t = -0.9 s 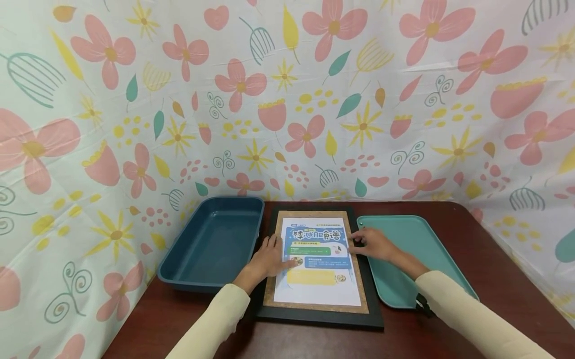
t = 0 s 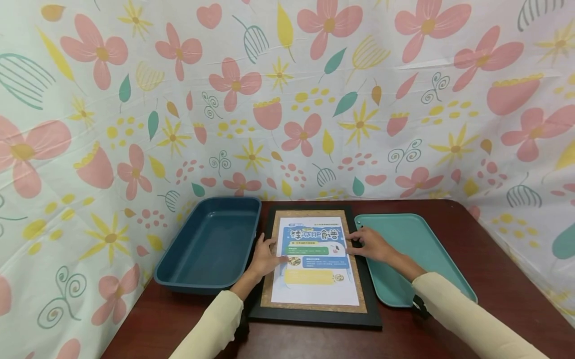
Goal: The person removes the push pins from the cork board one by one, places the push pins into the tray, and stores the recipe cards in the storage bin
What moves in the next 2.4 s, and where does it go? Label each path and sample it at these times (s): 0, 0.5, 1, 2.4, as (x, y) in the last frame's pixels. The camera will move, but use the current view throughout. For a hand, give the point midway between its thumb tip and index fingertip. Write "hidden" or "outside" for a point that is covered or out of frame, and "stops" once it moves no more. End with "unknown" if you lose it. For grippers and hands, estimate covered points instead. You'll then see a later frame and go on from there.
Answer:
colorful printed recipe card: (314, 258) (314, 257) (306, 246) (220, 234)
left hand: (291, 248) (288, 237) (280, 229) (199, 217)

